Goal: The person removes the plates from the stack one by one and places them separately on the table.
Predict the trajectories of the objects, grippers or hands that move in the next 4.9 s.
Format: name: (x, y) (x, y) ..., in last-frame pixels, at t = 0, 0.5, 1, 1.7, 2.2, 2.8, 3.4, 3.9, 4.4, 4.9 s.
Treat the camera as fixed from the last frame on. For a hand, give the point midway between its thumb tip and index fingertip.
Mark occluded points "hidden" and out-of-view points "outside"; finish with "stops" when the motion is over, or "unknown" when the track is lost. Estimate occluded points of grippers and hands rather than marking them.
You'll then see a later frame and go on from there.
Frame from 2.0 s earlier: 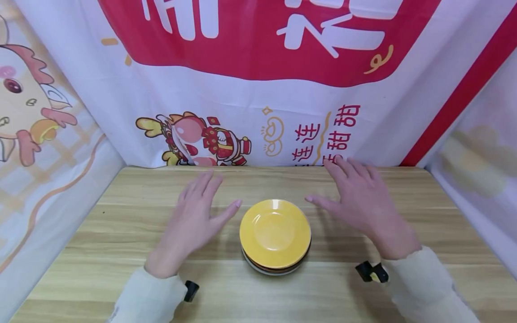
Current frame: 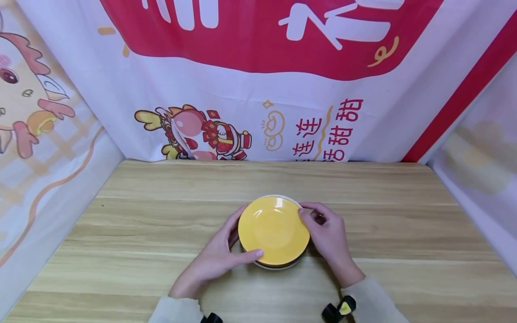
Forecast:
yellow plate: (274, 231) (274, 230) (274, 231) (273, 231) (275, 229) (275, 230) (277, 227) (278, 227) (282, 227) (286, 225)
right hand: (296, 207) (297, 211) (296, 211) (296, 211) (294, 208) (293, 209) (297, 209) (299, 210) (303, 210) (307, 208)

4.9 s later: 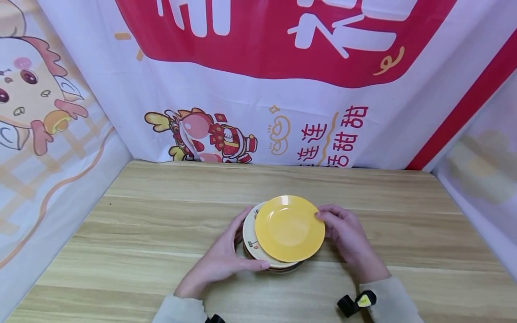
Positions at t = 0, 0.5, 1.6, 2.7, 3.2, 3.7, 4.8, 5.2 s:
yellow plate: (290, 228) (290, 227) (301, 210) (363, 188) (389, 190) (399, 192) (408, 194) (409, 195)
right hand: (311, 211) (311, 211) (324, 204) (380, 196) (402, 202) (410, 204) (416, 209) (419, 210)

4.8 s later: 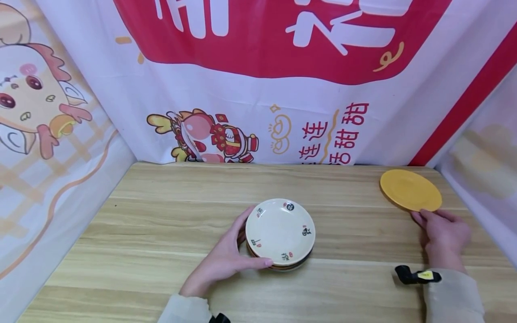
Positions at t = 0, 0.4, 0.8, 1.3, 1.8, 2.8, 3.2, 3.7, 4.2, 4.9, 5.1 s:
right hand: (419, 206) (423, 207) (423, 208) (432, 204) (386, 196) (312, 210) (303, 216) (302, 221) stops

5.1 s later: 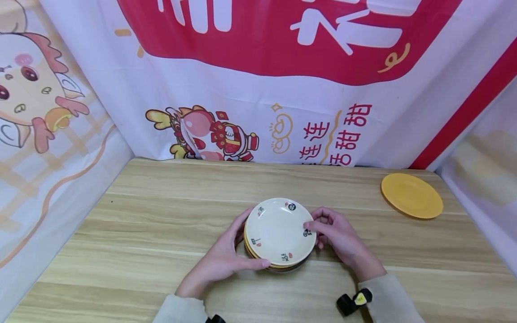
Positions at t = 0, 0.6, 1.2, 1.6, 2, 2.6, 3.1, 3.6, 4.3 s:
white patterned plate: (281, 231) (283, 231) (285, 230) (286, 229) (286, 229) (286, 229) (287, 224) (290, 218) (297, 208)
right hand: (303, 222) (304, 220) (305, 219) (306, 218) (306, 219) (306, 217) (307, 215) (310, 213) (317, 207)

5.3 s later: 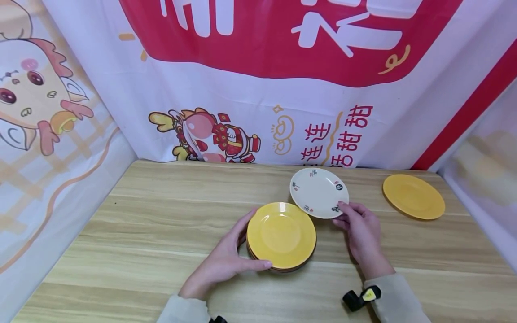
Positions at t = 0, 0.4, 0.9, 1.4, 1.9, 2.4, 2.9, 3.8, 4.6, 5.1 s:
white patterned plate: (319, 193) (325, 191) (335, 190) (339, 191) (343, 192) (345, 191) (345, 191) (348, 191) stops
right hand: (335, 201) (340, 200) (348, 201) (351, 201) (355, 203) (357, 202) (357, 203) (364, 205) stops

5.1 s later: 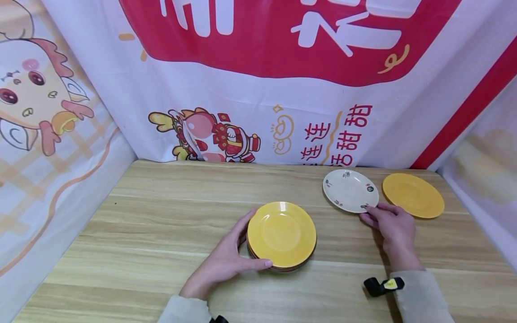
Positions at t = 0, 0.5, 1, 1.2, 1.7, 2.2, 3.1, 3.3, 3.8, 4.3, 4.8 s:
right hand: (367, 204) (368, 202) (353, 199) (346, 200) (328, 205) (314, 211) (302, 221) stops

